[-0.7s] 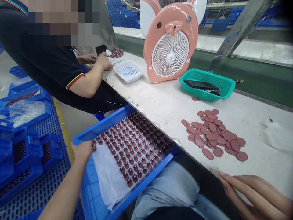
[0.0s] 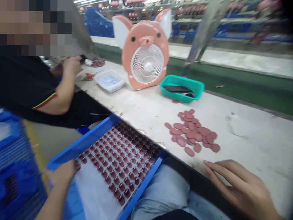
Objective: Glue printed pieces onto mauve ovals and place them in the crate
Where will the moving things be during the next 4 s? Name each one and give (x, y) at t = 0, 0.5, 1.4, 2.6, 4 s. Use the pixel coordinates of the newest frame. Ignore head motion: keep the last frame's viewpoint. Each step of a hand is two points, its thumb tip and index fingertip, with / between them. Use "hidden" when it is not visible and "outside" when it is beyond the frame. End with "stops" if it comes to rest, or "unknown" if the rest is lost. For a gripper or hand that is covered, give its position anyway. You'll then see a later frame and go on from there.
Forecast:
translucent glue bottle: (239, 125) (234, 122) (225, 165) outside hidden
mauve oval: hidden hidden hidden (234, 198) (227, 194)
right hand: (208, 170)/(203, 166) (234, 121)/(240, 116) (226, 178)/(214, 160) outside unknown

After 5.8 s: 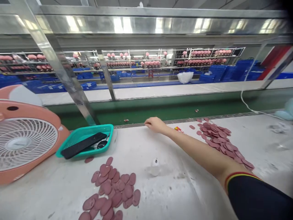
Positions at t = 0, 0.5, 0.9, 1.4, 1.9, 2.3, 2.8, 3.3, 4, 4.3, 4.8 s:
small printed piece: (126, 120) (134, 117) (132, 205) hidden hidden hidden hidden hidden hidden hidden hidden
right hand: (144, 126)/(144, 124) (132, 118)/(133, 116) (139, 195)/(137, 190) unknown

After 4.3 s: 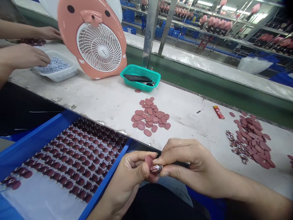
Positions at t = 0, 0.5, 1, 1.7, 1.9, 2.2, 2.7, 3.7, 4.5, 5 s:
translucent glue bottle: (191, 120) (191, 120) (191, 120) (191, 120) (191, 120) (191, 120) (191, 120) (175, 135) (176, 144) (203, 147)
mauve oval: (151, 166) (147, 167) (138, 138) (9, 186) (20, 183) (31, 181) hidden hidden (37, 176) (37, 176)
small printed piece: (156, 169) (152, 169) (133, 144) (2, 193) (13, 186) (23, 179) hidden hidden (32, 172) (32, 172)
mauve oval: hidden hidden hidden hidden hidden hidden hidden (155, 145) (157, 166) (145, 157)
left hand: (154, 163)/(155, 157) (147, 166)/(152, 157) (138, 150)/(131, 147) (25, 175)/(24, 175) unknown
right hand: (158, 173)/(156, 176) (155, 173)/(150, 173) (145, 148)/(141, 142) unknown

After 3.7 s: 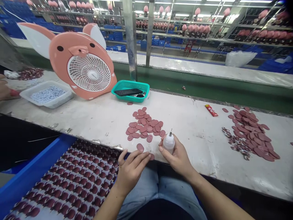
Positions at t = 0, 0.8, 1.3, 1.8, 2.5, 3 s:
translucent glue bottle: (168, 144) (171, 152) (195, 152) (196, 163) (198, 189) (193, 185)
mauve oval: (151, 156) (152, 180) (136, 173) (139, 177) stops
left hand: (146, 158)/(154, 156) (147, 178)/(156, 167) (133, 175)/(135, 163) (140, 181)/(137, 167) stops
right hand: (159, 146)/(161, 142) (162, 157)/(163, 144) (195, 157)/(181, 148) unknown

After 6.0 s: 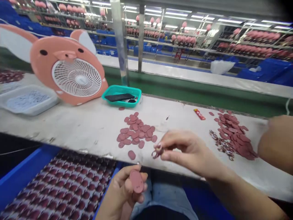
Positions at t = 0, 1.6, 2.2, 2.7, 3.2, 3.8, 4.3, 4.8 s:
mauve oval: hidden (135, 196) (133, 195) (131, 194) (130, 191) (129, 192) (128, 193) (123, 161)
small printed piece: (157, 152) (138, 200) (136, 195) (134, 192) (133, 189) (132, 190) (131, 191) (120, 168)
right hand: (159, 152)/(156, 148) (141, 207)/(136, 208) unknown

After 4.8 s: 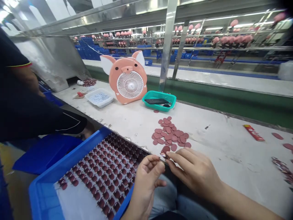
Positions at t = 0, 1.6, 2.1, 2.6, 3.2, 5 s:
translucent glue bottle: (198, 135) (198, 135) (198, 135) (198, 135) (201, 135) (233, 206)
mauve oval: (165, 151) (66, 191) hidden hidden hidden hidden
small printed piece: (163, 156) (63, 187) hidden hidden hidden hidden
mauve oval: (164, 154) (164, 154) (164, 154) (164, 154) (166, 159) (167, 175)
small printed piece: hidden (191, 99) (191, 99) (200, 101) (211, 141) (210, 141)
left hand: (164, 161)/(158, 159) (71, 184)/(67, 183) unknown

